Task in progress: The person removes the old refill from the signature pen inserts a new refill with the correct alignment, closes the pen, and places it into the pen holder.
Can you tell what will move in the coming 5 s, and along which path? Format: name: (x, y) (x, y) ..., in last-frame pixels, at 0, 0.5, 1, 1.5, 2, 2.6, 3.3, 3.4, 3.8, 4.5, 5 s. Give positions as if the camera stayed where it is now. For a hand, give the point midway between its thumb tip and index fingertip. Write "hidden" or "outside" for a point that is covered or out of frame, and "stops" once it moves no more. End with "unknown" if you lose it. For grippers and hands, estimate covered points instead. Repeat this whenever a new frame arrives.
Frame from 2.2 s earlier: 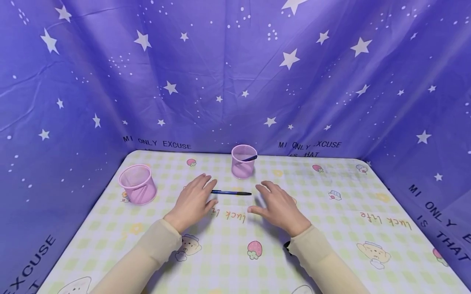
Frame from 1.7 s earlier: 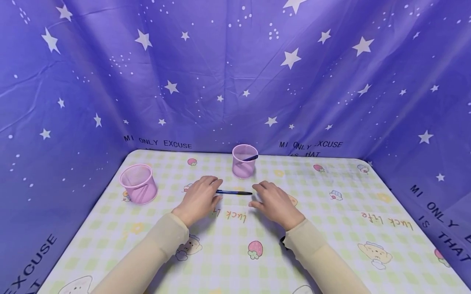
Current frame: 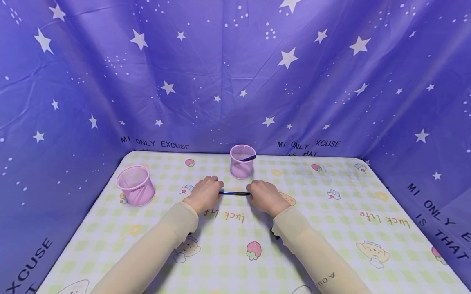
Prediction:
right hand: (257, 197) (254, 197) (251, 196) (250, 197) (250, 196) (248, 194) (250, 195) stops

